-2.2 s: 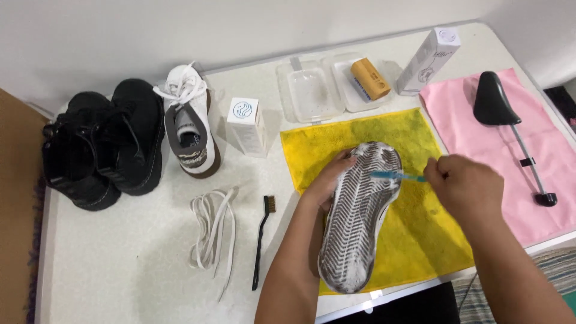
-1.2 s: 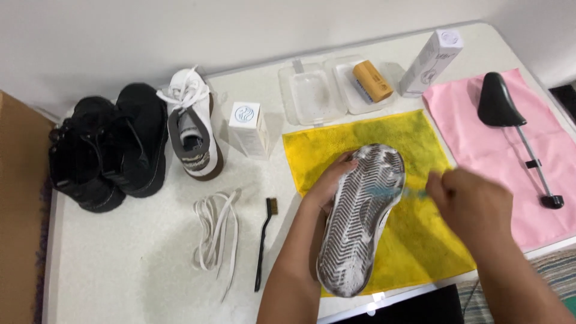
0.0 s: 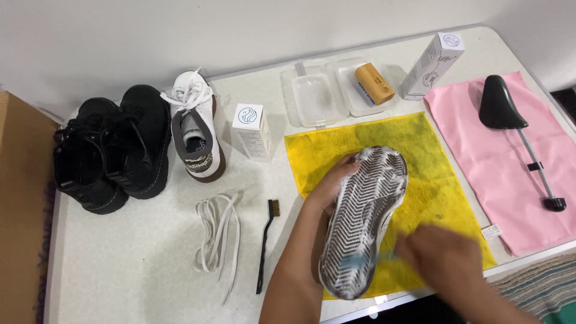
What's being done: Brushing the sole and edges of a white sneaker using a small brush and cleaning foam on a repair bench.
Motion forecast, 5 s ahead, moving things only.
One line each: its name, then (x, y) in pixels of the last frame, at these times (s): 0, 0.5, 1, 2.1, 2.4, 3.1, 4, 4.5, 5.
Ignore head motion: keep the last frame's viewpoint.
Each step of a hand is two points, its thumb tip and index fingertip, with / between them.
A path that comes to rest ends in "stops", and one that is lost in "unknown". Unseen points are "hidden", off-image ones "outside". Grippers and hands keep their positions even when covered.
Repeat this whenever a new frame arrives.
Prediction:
teal toothbrush: (380, 257) (379, 295) (404, 242) (402, 190) (379, 234) (414, 203) (426, 182) (415, 164) (407, 159)
right hand: (398, 235)/(425, 252) (393, 261)/(421, 282) (408, 215)/(431, 236) (418, 195)/(427, 198) (394, 243)/(403, 239) (421, 214)/(419, 212) (436, 188)/(433, 190) (426, 146)/(438, 167) (421, 142)/(438, 169)

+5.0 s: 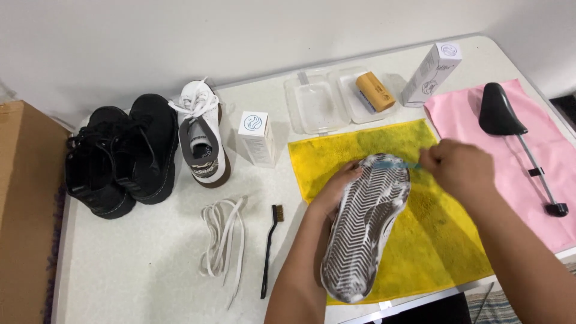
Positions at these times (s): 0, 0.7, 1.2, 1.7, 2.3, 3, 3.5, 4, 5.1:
teal toothbrush: (407, 165) (406, 168) (398, 244) (402, 234) (400, 228) (390, 200) (367, 244) (366, 248) (402, 165)
right hand: (420, 148)/(437, 174) (419, 150)/(439, 169) (407, 220)/(434, 235) (414, 219)/(437, 230) (414, 210)/(441, 229) (401, 180)/(428, 209) (372, 220)/(395, 229) (370, 219)/(392, 229) (421, 144)/(440, 163)

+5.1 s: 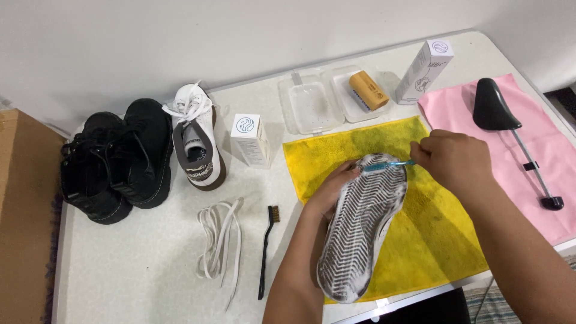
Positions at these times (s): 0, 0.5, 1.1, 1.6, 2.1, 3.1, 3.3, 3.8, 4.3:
teal toothbrush: (398, 164) (407, 192) (397, 219) (411, 171) (407, 165) (400, 163) (406, 150) (406, 161) (408, 178)
right hand: (416, 142)/(435, 161) (419, 172)/(442, 193) (409, 195)/(430, 213) (427, 154)/(441, 181) (424, 147)/(437, 170) (409, 143)/(430, 158) (413, 133)/(429, 146) (412, 145)/(427, 156) (419, 160)/(437, 174)

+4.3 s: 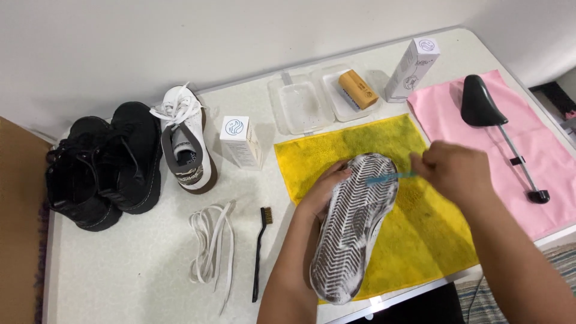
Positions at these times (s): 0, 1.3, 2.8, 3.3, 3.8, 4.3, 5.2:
teal toothbrush: (400, 176) (406, 183) (393, 167) (365, 201) (357, 270) (353, 265) (350, 264)
right hand: (411, 158)/(429, 171) (421, 184)/(418, 198) (407, 148)/(420, 160) (388, 185)/(394, 187) (363, 237)/(387, 251) (357, 234)/(380, 247) (357, 230)/(376, 245)

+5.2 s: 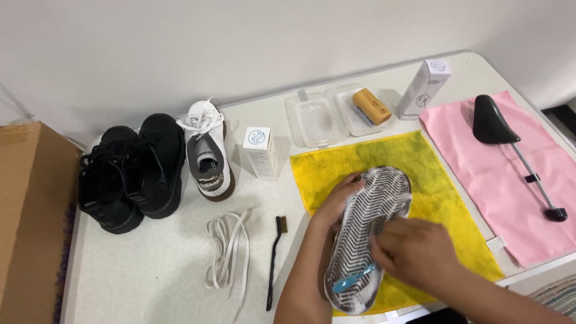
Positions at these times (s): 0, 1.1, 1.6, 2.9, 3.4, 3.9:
teal toothbrush: (364, 273) (383, 232) (368, 273) (423, 199) (419, 209) (397, 239)
right hand: (370, 239)/(389, 254) (401, 209)/(417, 227) (387, 249)/(409, 264) (433, 183)/(458, 214) (440, 225)/(442, 229) (428, 253)/(407, 239)

